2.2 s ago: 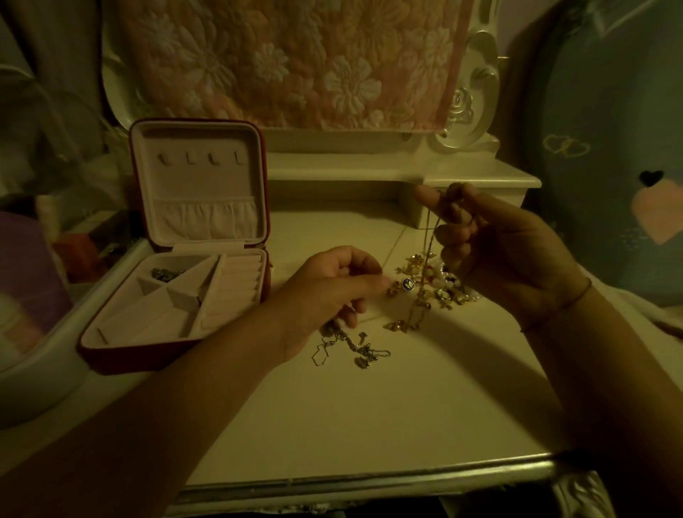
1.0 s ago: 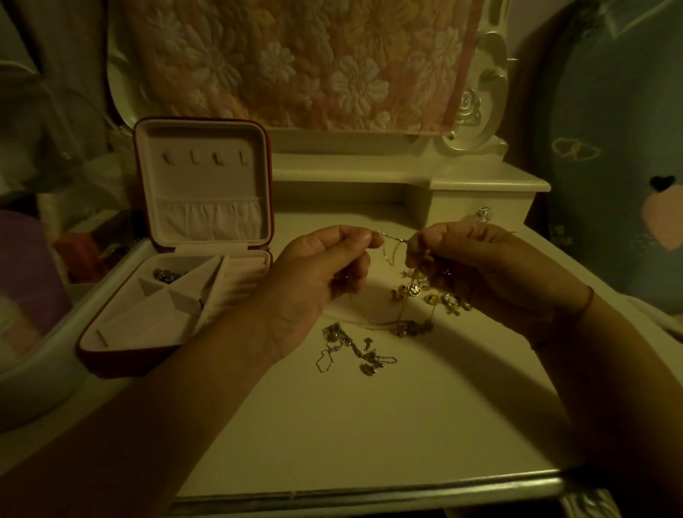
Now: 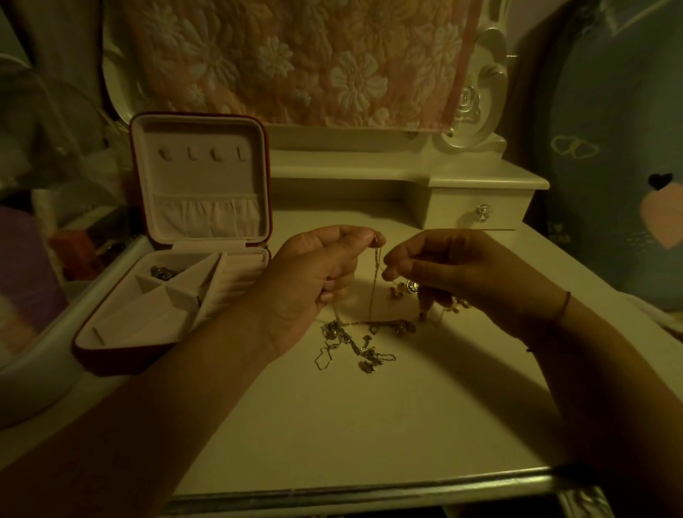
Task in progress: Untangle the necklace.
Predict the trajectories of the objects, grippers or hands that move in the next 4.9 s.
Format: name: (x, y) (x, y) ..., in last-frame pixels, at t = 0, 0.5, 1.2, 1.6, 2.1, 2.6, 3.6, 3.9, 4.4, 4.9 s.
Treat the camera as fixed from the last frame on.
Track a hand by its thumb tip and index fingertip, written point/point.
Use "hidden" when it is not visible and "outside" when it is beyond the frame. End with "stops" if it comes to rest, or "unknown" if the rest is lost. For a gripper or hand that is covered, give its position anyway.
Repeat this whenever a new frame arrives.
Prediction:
thin gold chain necklace: (375, 286) (386, 292) (393, 275) (411, 298) (370, 288) (371, 283) (392, 248) (399, 202) (424, 270) (422, 258)
small gold earring: (402, 326) (402, 326) (402, 326) (402, 326) (402, 326) (402, 326) (402, 326) (402, 326) (402, 326) (393, 306)
left hand: (367, 239)/(384, 247) (383, 251)/(392, 257) (367, 240)/(377, 257) (372, 247)/(393, 247) (365, 235)/(394, 233) (365, 224)/(407, 228) (321, 224)/(337, 212) (323, 225)/(343, 217) (354, 250)/(368, 241) (416, 321)/(429, 311)
right hand: (404, 271)/(386, 265) (394, 271)/(379, 264) (448, 205)/(441, 236) (457, 188)/(464, 250) (423, 223)/(401, 256) (399, 287)/(368, 244) (499, 176)/(480, 181) (486, 182)/(447, 151) (459, 195)/(405, 186) (467, 180)/(391, 191)

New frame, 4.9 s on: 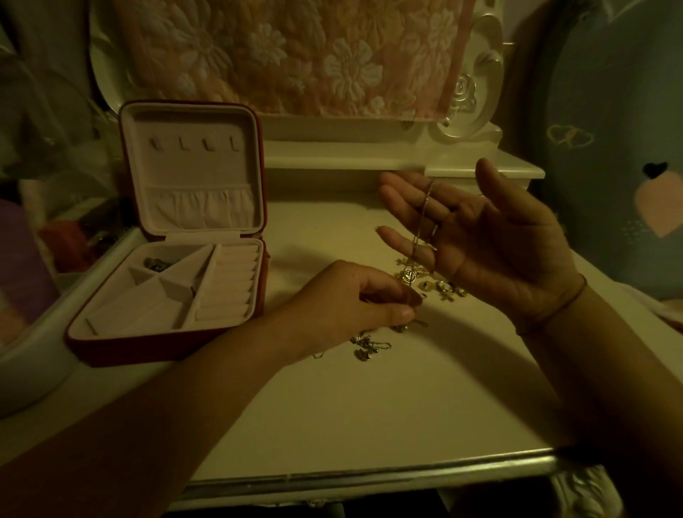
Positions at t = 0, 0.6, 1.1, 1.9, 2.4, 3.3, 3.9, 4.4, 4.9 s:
thin gold chain necklace: (416, 246) (374, 279) (381, 272) (392, 249) (408, 250) (398, 218) (411, 235) (416, 244) (417, 244)
small gold earring: (385, 293) (378, 272) hidden hidden hidden (372, 300) (366, 319) stops
left hand: (411, 310)/(424, 300) (381, 248)/(396, 241) (368, 243)/(374, 223) (362, 248)/(382, 242) (391, 272)/(407, 272) (352, 221)/(353, 241) (382, 273)/(418, 252) (405, 285)/(423, 272) (408, 279)/(422, 271)
right hand: (461, 166)/(386, 179) (389, 248)/(377, 266) (390, 248)/(383, 249) (430, 201)/(413, 212) (440, 197)/(420, 201) (461, 176)/(446, 188) (459, 168)/(441, 172) (453, 171)/(434, 176) (445, 177)/(427, 179)

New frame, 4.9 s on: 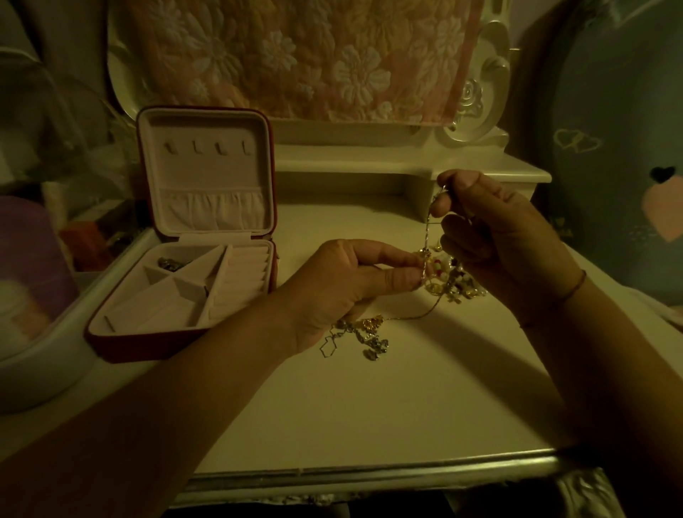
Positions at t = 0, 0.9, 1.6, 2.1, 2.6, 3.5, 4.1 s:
thin gold chain necklace: (426, 246) (427, 217) (423, 154) (409, 148) (424, 206) (446, 195) (465, 176)
left hand: (417, 280)/(431, 272) (362, 207)/(369, 205) (328, 174)/(331, 168) (305, 176)/(301, 187) (348, 227)/(346, 215) (352, 215)/(358, 229) (342, 206)/(365, 250)
right hand: (454, 180)/(436, 183) (500, 106)/(482, 106) (530, 39)/(502, 38) (515, 64)/(501, 59) (509, 41)/(502, 27) (574, 30)/outside outside

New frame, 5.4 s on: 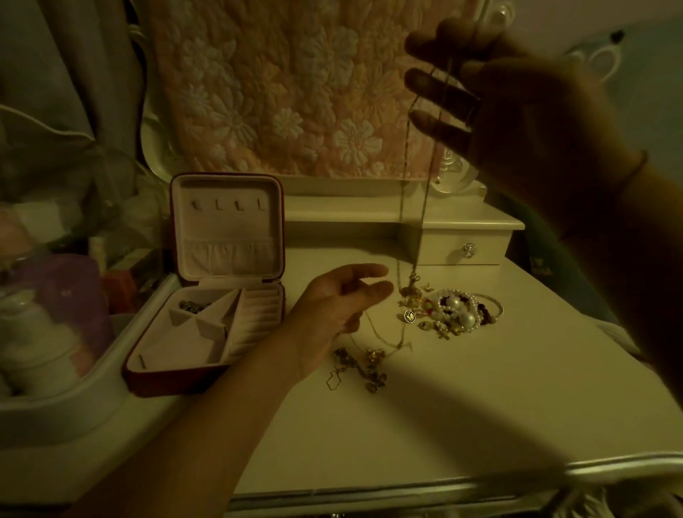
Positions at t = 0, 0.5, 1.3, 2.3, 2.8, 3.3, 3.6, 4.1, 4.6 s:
thin gold chain necklace: (411, 235) (373, 297) (362, 280) (371, 309) (376, 307) (380, 296) (379, 300) (375, 309) (380, 299)
left hand: (390, 291)/(393, 274) (374, 274)/(390, 280) (361, 238)/(380, 238) (377, 283)/(394, 282) (379, 290)/(391, 283) (368, 276)/(381, 281) (379, 283)/(390, 285) (381, 282)/(386, 294) (361, 270)/(377, 279)

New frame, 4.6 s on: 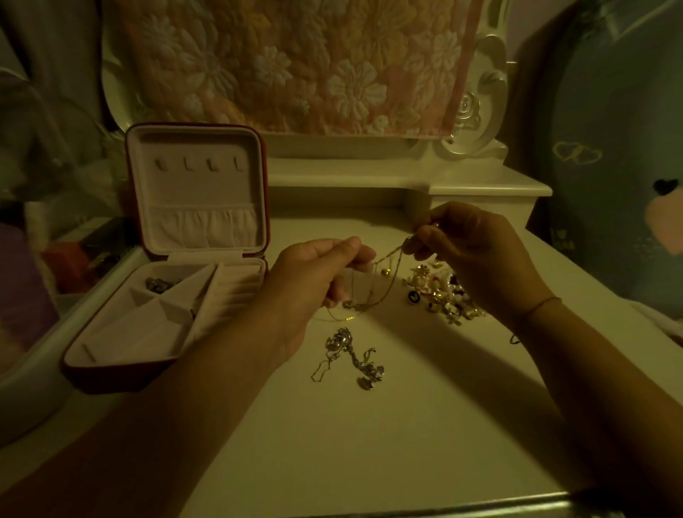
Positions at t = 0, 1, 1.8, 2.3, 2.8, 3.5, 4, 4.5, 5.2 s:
thin gold chain necklace: (379, 278) (385, 269) (411, 277) (408, 268) (413, 256) (410, 252) (402, 243) (398, 229) (399, 225)
left hand: (355, 242)/(375, 254) (343, 240)/(346, 270) (378, 258)/(376, 263) (376, 260)/(380, 276) (360, 237)/(380, 261) (364, 294)/(361, 268) (419, 318)/(391, 267) (407, 294)/(362, 269) (390, 283)/(371, 268)
right hand: (421, 227)/(410, 228) (448, 199)/(435, 226) (458, 193)/(441, 216) (472, 181)/(457, 198) (476, 181)/(462, 176) (456, 150)/(436, 147) (451, 117)/(419, 116) (457, 84)/(430, 83) (469, 109)/(443, 106)

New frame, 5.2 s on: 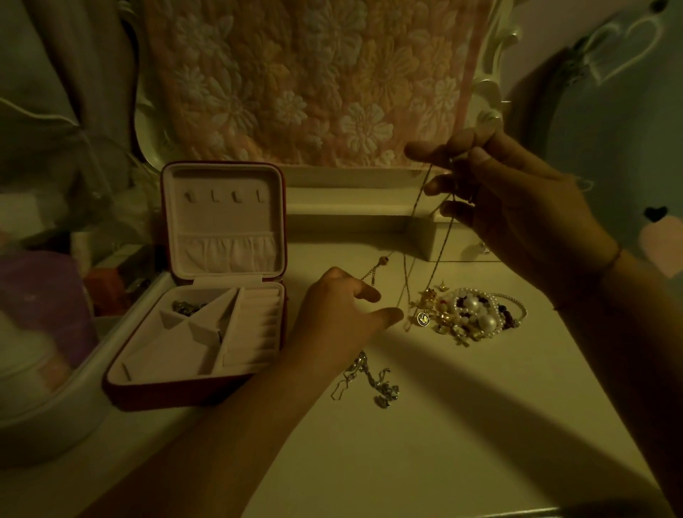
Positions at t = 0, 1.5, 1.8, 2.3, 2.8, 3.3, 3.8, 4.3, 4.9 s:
thin gold chain necklace: (411, 254) (439, 247) (422, 246) (410, 289) (402, 290) (386, 305) (413, 300) (410, 311) (397, 322)
tangled silver chain with charms: (367, 378) (367, 378) (367, 378) (367, 378) (367, 378) (367, 378) (367, 378) (339, 373) (326, 362)
left hand: (402, 306)/(384, 292) (359, 242)/(371, 253) (337, 226)/(341, 238) (347, 248)/(354, 261) (374, 274)/(363, 299) (374, 291)/(373, 301) (414, 395)/(396, 345) (352, 358)/(364, 357) (403, 309)/(407, 266)
right hand: (472, 156)/(450, 154) (519, 173)/(499, 167) (497, 202)/(476, 204) (476, 225)/(454, 232) (438, 202)/(418, 212) (410, 239)/(389, 249) (448, 215)/(430, 215) (444, 219)/(426, 220) (416, 252)/(389, 248)

